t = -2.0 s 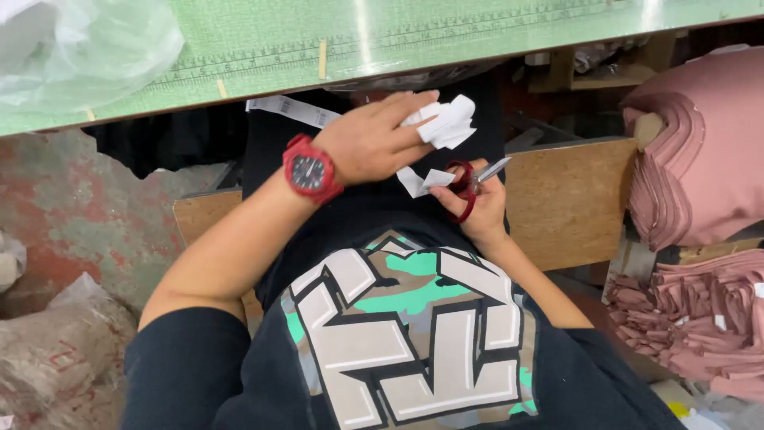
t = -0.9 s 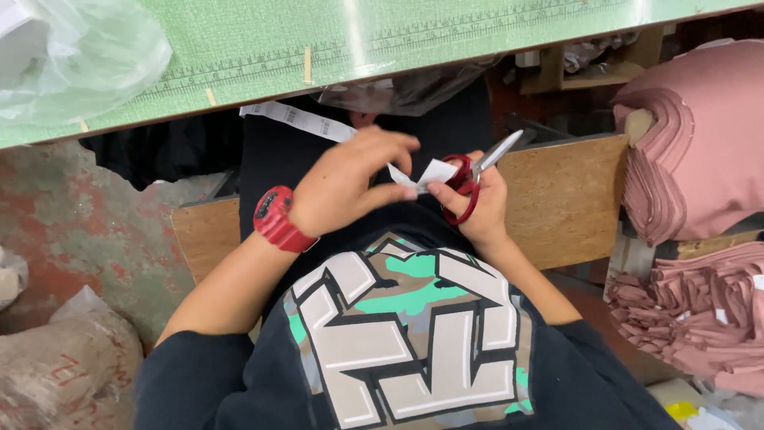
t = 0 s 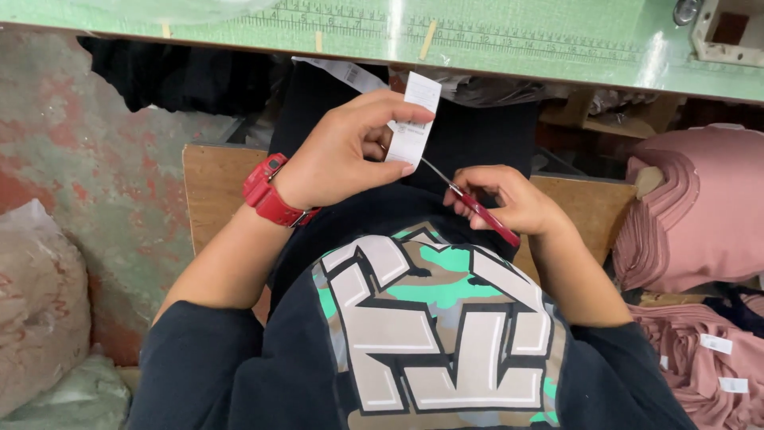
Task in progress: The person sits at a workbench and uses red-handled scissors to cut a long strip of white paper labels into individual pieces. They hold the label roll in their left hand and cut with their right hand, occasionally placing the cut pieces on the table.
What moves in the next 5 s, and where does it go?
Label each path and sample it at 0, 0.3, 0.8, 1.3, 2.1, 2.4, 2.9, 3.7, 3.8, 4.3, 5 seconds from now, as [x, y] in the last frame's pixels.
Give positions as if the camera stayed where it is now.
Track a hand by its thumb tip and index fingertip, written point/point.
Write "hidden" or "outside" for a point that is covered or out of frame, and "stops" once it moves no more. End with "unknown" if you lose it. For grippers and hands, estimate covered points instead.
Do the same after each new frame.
red-handled scissors: [468, 201] [459, 201] [450, 198] [467, 161] [486, 128] [481, 130] [468, 194] [445, 193] [443, 192] [465, 162] [515, 119]
long white label strip: [358, 81] [346, 89] [348, 89] [353, 81] [372, 84] [372, 83] [358, 80] [352, 90] [352, 90] [356, 84] [405, 85]
stack of cut barcode labels: hidden hidden hidden [439, 95] [443, 95] [442, 101] [417, 82] [434, 108] [434, 108] [438, 98] [455, 101]
left hand: [407, 166]/[426, 117] [396, 178]/[430, 136] [396, 179]/[430, 137] [429, 153]/[446, 99] [441, 135]/[457, 111] [438, 140]/[455, 126] [393, 163]/[430, 97] [401, 179]/[441, 120] [401, 180]/[441, 121] [430, 159]/[452, 89] [452, 161]/[464, 114]
right hand: [468, 230]/[454, 207] [453, 218]/[448, 208] [441, 214]/[441, 203] [424, 177]/[442, 155] [438, 142]/[459, 132] [434, 143]/[454, 132] [457, 210]/[453, 197] [434, 217]/[440, 202] [432, 216]/[440, 202] [427, 188]/[447, 157] [461, 128]/[485, 124]

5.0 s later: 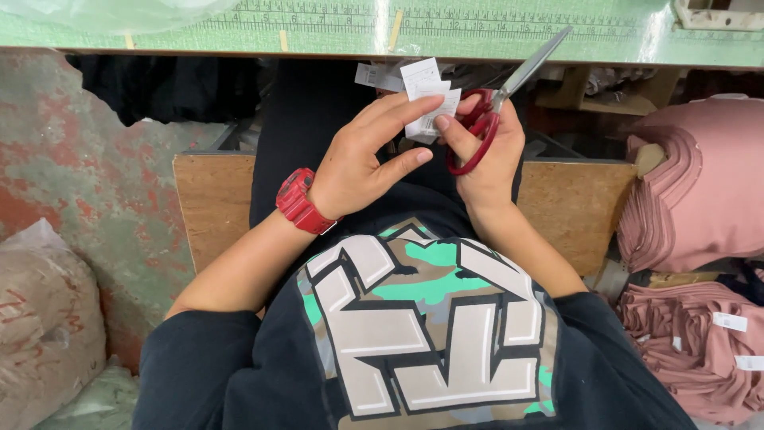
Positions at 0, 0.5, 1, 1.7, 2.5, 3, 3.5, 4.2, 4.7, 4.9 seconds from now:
red-handled scissors: [494, 105] [458, 155] [432, 186] [431, 185] [489, 115] [466, 107] [438, 188] [430, 183] [441, 156] [466, 142]
long white label strip: [380, 79] [403, 128] [383, 166] [382, 167] [439, 112] [414, 134] [381, 158] [381, 168] [402, 146] [424, 136]
stack of cut barcode labels: [426, 91] [387, 70] [405, 107] [404, 108] [406, 75] [414, 81] [394, 97] [401, 111] [405, 82] [401, 72]
left hand: [429, 152]/[436, 104] [377, 144]/[400, 77] [374, 170]/[417, 116] [375, 170]/[418, 116] [416, 139]/[416, 73] [410, 148]/[424, 85] [364, 160]/[408, 100] [371, 170]/[411, 111] [403, 149]/[410, 69] [407, 132]/[405, 62]
right hand: [440, 118]/[465, 113] [450, 177]/[445, 161] [428, 212]/[429, 192] [423, 208]/[429, 192] [438, 121]/[463, 113] [420, 126]/[437, 111] [429, 214]/[433, 196] [419, 209]/[431, 193] [403, 177]/[423, 148] [420, 149]/[445, 133]

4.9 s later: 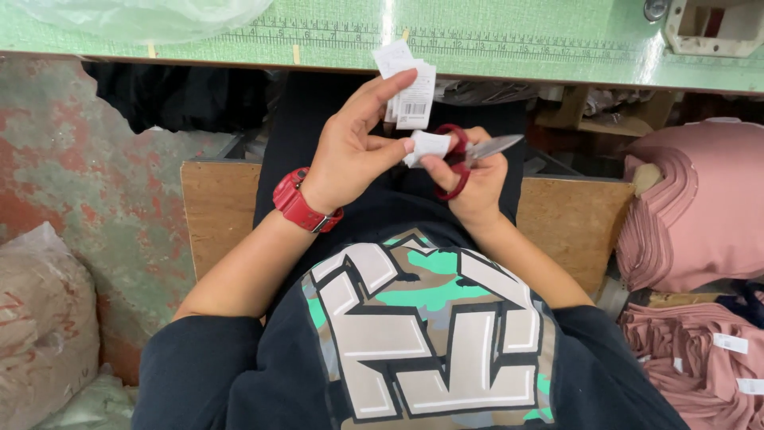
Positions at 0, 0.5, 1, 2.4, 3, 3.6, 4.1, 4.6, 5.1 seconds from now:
red-handled scissors: [468, 154] [485, 115] [464, 141] [438, 195] [493, 129] [470, 149] [438, 198] [432, 192] [468, 156]
long white label strip: [427, 147] [441, 130] [410, 140] [386, 183] [449, 129] [403, 148] [388, 176] [384, 182] [421, 163]
stack of cut barcode labels: [407, 86] [423, 99] [400, 88] [411, 128] [428, 98] [406, 93] [412, 122] [408, 127] [419, 89]
left hand: [411, 143]/[412, 77] [432, 158]/[438, 106] [404, 151]/[408, 92] [381, 180]/[419, 127] [425, 164]/[436, 108] [394, 162]/[414, 96] [373, 181]/[424, 130] [373, 179]/[424, 128] [412, 152]/[427, 87]
right hand: [424, 160]/[447, 145] [430, 117]/[452, 109] [443, 164]/[440, 147] [427, 223]/[437, 204] [450, 133]/[466, 122] [452, 175]/[449, 150] [430, 221]/[434, 208] [427, 217]/[448, 204] [430, 165]/[448, 155]

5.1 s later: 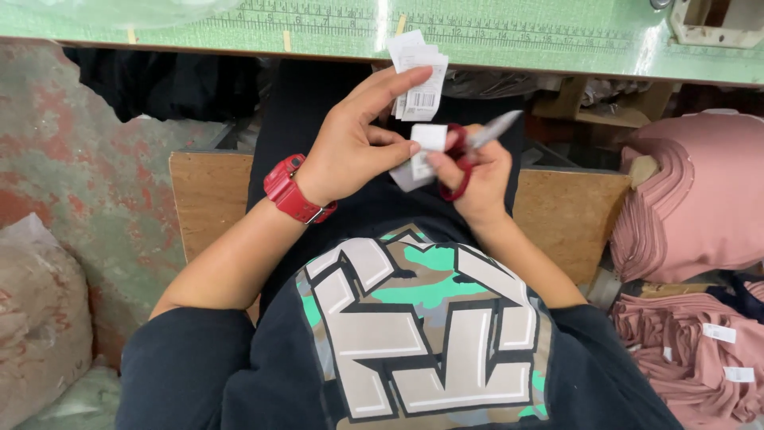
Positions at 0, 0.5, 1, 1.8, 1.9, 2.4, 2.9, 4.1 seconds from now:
red-handled scissors: [468, 148] [483, 115] [462, 173] [437, 187] [436, 188] [468, 154] [485, 133] [513, 175]
long white label strip: [420, 155] [429, 135] [396, 142] [394, 165] [393, 165] [421, 143] hidden hidden
stack of cut barcode labels: [419, 78] [435, 96] [402, 85] [412, 111] [411, 112] [418, 84] [445, 112] hidden
left hand: [411, 144]/[427, 75] [430, 162]/[442, 107] [390, 154]/[409, 87] [386, 172]/[422, 114] [385, 172]/[421, 115] [423, 146]/[423, 75] [457, 143]/[458, 103] [459, 90]/[474, 82]
right hand: [429, 157]/[448, 146] [435, 118]/[455, 112] [448, 204]/[453, 178] [422, 213]/[437, 198] [422, 213]/[439, 197] [428, 165]/[447, 151] [443, 138]/[460, 131] [494, 164]/[503, 165]

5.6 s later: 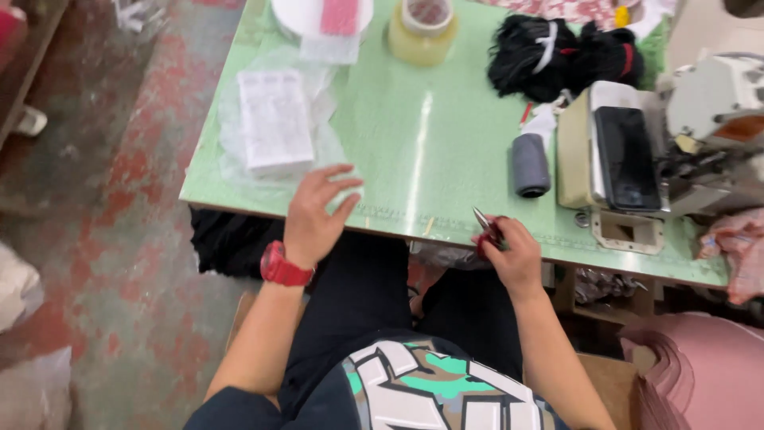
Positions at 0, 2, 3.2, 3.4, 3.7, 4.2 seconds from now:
red-handled scissors: [489, 231] [522, 215] [437, 187] [444, 178] [456, 166] [493, 153]
bubble wrap pouch with pink item: [335, 26] [335, 26] [335, 26] [335, 26] [335, 26] [371, 4]
left hand: [357, 194]/[360, 182] [424, 196]/[425, 190] [328, 149]/[306, 116] [330, 147]/[304, 112] [325, 144]/[289, 106] [388, 80]/[379, 38]
right hand: [476, 235]/[488, 222] [464, 205]/[462, 194] [477, 196]/[480, 191] [482, 187]/[485, 185] stops

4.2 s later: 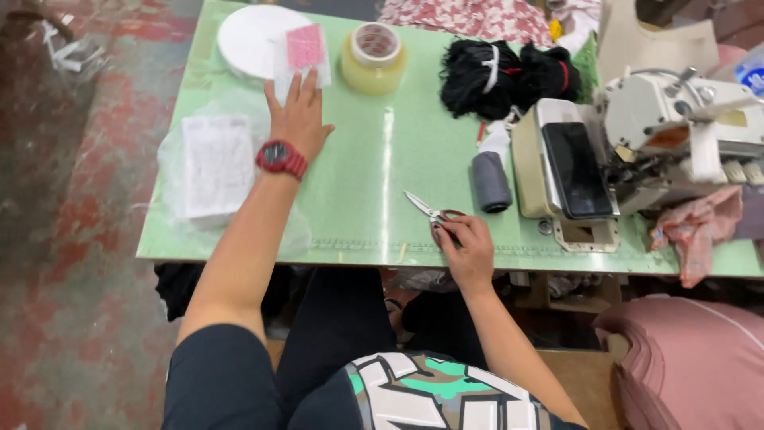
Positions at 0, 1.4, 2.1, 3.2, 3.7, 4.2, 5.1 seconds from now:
red-handled scissors: [436, 217] [447, 206] [450, 212] [439, 268] stops
large white label roll: [257, 42] [273, 47] [306, 87] [355, 222] [374, 254] [384, 300] [369, 301]
bubble wrap pouch with pink item: [303, 55] [430, 99] stops
left hand: [331, 127]/[316, 87] [307, 99]/[270, 40] [328, 141]/[308, 89] [327, 290]/[314, 269] [357, 284]/[330, 247] [360, 332]/[344, 293] [365, 312]/[364, 294]
right hand: [440, 228]/[442, 225] [442, 236]/[445, 230] [440, 233]/[446, 231] [353, 269]/[342, 248] [435, 251]/[423, 223] [426, 303]/[434, 246] [401, 299]/[409, 280]

